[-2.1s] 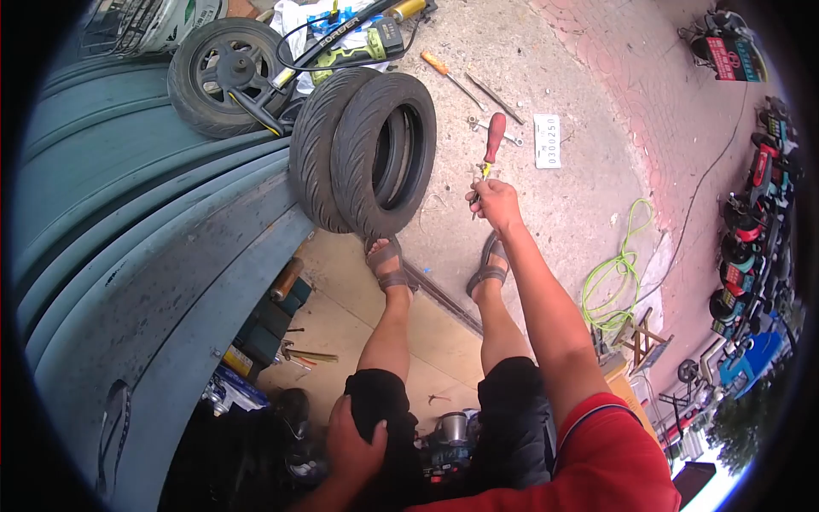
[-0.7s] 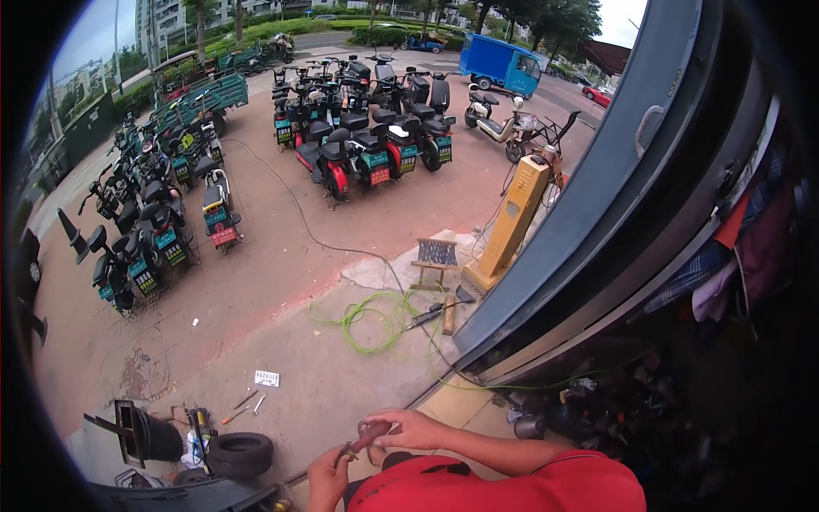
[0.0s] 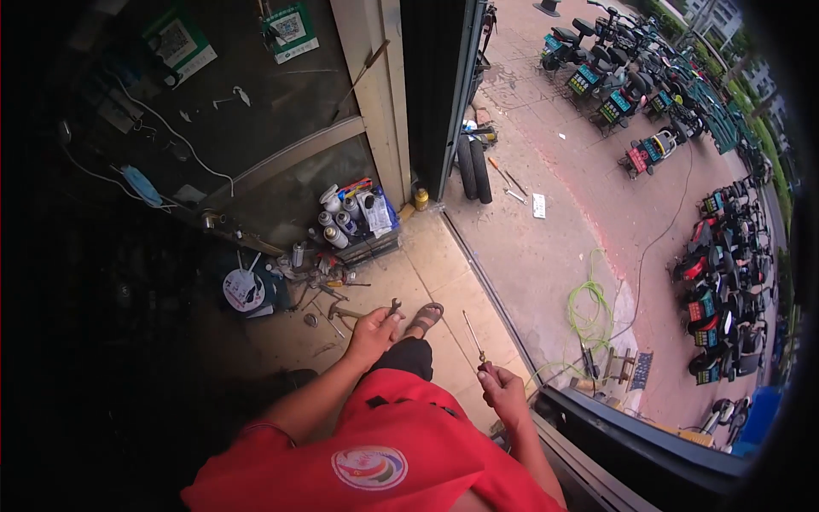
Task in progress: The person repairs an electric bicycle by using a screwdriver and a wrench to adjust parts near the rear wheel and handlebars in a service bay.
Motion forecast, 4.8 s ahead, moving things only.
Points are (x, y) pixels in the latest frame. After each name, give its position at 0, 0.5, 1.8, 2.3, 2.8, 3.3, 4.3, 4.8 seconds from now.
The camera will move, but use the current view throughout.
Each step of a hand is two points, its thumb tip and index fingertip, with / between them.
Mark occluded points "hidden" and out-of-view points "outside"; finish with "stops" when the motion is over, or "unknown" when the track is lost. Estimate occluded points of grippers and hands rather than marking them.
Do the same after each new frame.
red-handled screwdriver with yellow collar: (481, 355) (382, 424) (254, 469) (275, 462) (291, 442) (288, 460) stops
small open-ended wrench: (389, 314) (321, 434) (288, 480) (299, 469) (300, 447) (298, 469) stops
left hand: (397, 316)/(403, 320) (320, 430)/(331, 434) (260, 478)/(256, 457) (275, 469)/(272, 452) (289, 448)/(292, 438) (287, 464)/(290, 458) (292, 469)/(293, 465) (291, 468)/(294, 464)
right hand: (481, 376)/(481, 375) (391, 438)/(387, 431) (297, 474)/(296, 473) (297, 469)/(296, 468) (294, 446)/(295, 446) (290, 465)/(292, 462) (296, 471)/(296, 469) (296, 469)/(296, 466)

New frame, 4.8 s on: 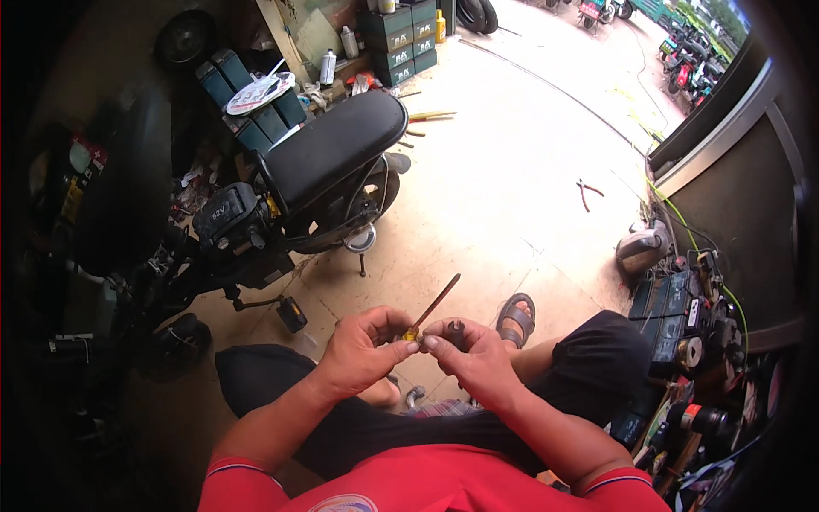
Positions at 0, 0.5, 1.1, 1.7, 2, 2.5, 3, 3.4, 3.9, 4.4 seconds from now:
red-handled screwdriver with yellow collar: (412, 333) (390, 306) (360, 287) (337, 183) (344, 119) (356, 131) (357, 129) (357, 129) (357, 129) hidden
small open-ended wrench: (456, 339) (473, 271) (486, 204) (472, 212) (447, 208) (403, 227) (386, 224) (384, 222) (383, 219) hidden
left hand: (414, 346)/(415, 329) (398, 321)/(389, 306) (368, 300)/(362, 286) (357, 181)/(347, 155) (352, 117)/(354, 108) (362, 121)/(362, 114) stops
right hand: (430, 342)/(425, 337) (446, 346)/(451, 338) (476, 183)/(474, 202) (464, 206)/(465, 217) (457, 196)/(442, 205) (412, 217)/(400, 225) (385, 217)/(377, 224) (383, 219)/(382, 225) (395, 207)/(385, 220) (391, 218)/(399, 222)

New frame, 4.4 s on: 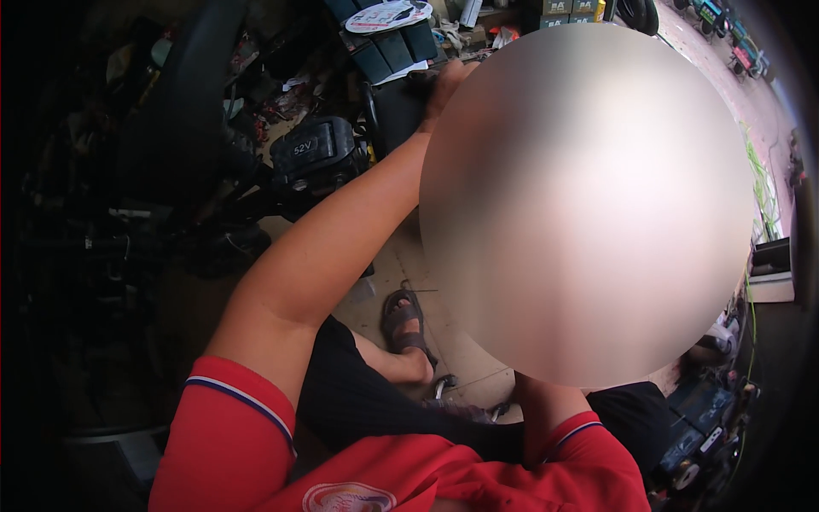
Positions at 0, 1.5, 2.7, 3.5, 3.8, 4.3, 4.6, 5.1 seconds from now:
red-handled screwdriver with yellow collar: hidden (560, 121) (559, 122) (557, 121) (553, 119) (554, 121) (562, 120) (534, 109)
small open-ended wrench: hidden (485, 217) (491, 202) (495, 213) (492, 205) (481, 203) (452, 214) (469, 207)
left hand: (514, 93)/(518, 83) (518, 88)/(527, 78) (520, 91)/(527, 80) (516, 96)/(527, 64) (520, 100)/(530, 61) (517, 87)/(516, 84) (517, 96)/(528, 71) (509, 95)/(519, 74)
right hand: (502, 200)/(508, 207) (490, 215)/(486, 215) (508, 195)/(499, 199) (518, 209)/(506, 209) (513, 198)/(501, 203) (485, 195)/(486, 199) (434, 228)/(438, 228) (528, 199)/(513, 201)

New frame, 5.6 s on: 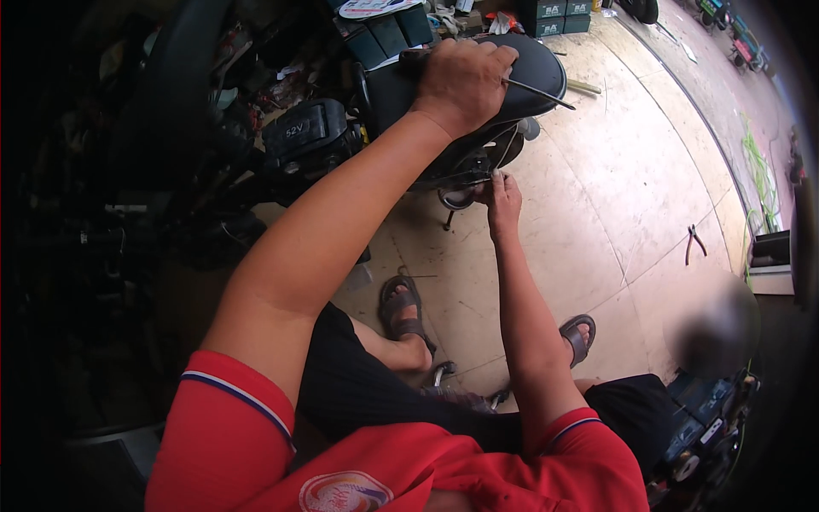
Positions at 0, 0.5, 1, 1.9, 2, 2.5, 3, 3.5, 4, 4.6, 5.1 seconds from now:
red-handled screwdriver with yellow collar: (496, 78) (523, 87) (549, 97) (498, 77) (499, 78) (523, 88) (546, 99) (542, 206) (491, 236) (479, 229) (474, 231)
small open-ended wrench: (484, 183) (486, 186) (488, 189) (484, 184) (485, 184) (467, 204) (448, 224) (522, 270) (532, 282) stops
left hand: (503, 68)/(511, 58) (497, 70)/(504, 61) (511, 69)/(519, 59) (505, 67)/(513, 58) (506, 67)/(512, 58) (516, 71)/(524, 61) (504, 74)/(512, 44) (560, 198)/(560, 189) (494, 222)/(501, 221) (475, 214)/(477, 204) (459, 210)/(460, 203)
right hand: (498, 171)/(489, 177) (429, 205)/(433, 206) (512, 184)/(501, 188) (505, 176)/(497, 183) (504, 175)/(497, 183) (480, 180)/(480, 185) (439, 228)/(447, 231) (530, 238)/(526, 240) (499, 274)/(491, 272) (486, 259)/(483, 250) (479, 255)/(472, 247)

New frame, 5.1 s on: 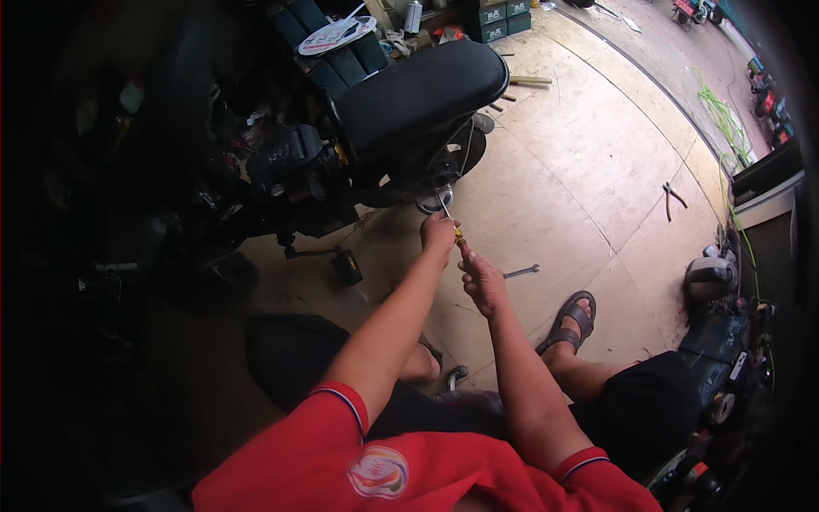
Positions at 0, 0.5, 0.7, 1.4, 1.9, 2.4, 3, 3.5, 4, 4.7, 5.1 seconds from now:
left hand: (441, 217)/(440, 211) (341, 123)/(309, 106) (343, 115)/(318, 109) (349, 117)/(336, 110) (347, 117)/(333, 108) (349, 117)/(335, 110) (402, 165)/(391, 150) (456, 211)/(453, 223) (451, 213)/(451, 221) (440, 202)/(442, 206) (438, 197)/(437, 202)
right hand: (467, 253)/(458, 248) (460, 257)/(465, 244) (462, 256)/(470, 240) (466, 246)/(464, 245) (468, 244)/(459, 248) (473, 242)/(461, 246) (473, 249)/(462, 250) (474, 249)/(463, 253) (485, 255)/(470, 253) (474, 267)/(473, 257) (459, 278)/(454, 267)

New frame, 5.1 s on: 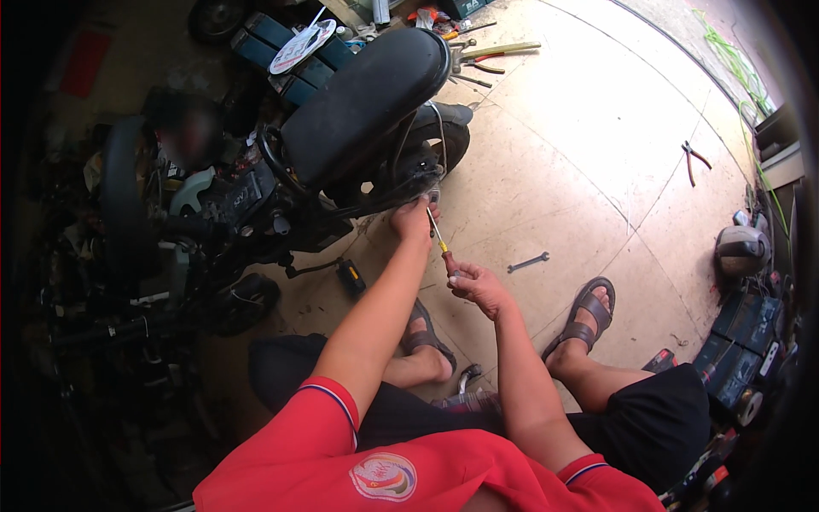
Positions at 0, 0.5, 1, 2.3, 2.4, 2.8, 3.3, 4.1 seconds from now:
red-handled screwdriver with yellow collar: (443, 247) (484, 255) (463, 195) (687, 227) (700, 265) (670, 335) (668, 330) (663, 342)
round metal brake cover: (426, 196) (427, 195) (425, 206) (665, 256) (673, 281) (648, 328) (649, 332) (644, 349)
left hand: (426, 194)/(428, 199) (421, 197)/(428, 200) (409, 209)/(414, 211) (517, 238)/(524, 219) (493, 256)/(505, 238) (434, 286)/(456, 269) (445, 310)/(463, 287) (321, 145)/(303, 107)
right hand: (454, 280)/(451, 267) (453, 273)/(455, 265) (435, 206)/(438, 199) (675, 252)/(674, 250) (681, 282)/(681, 280) (654, 332)/(653, 332) (648, 330)/(648, 333) (715, 297)/(713, 287)

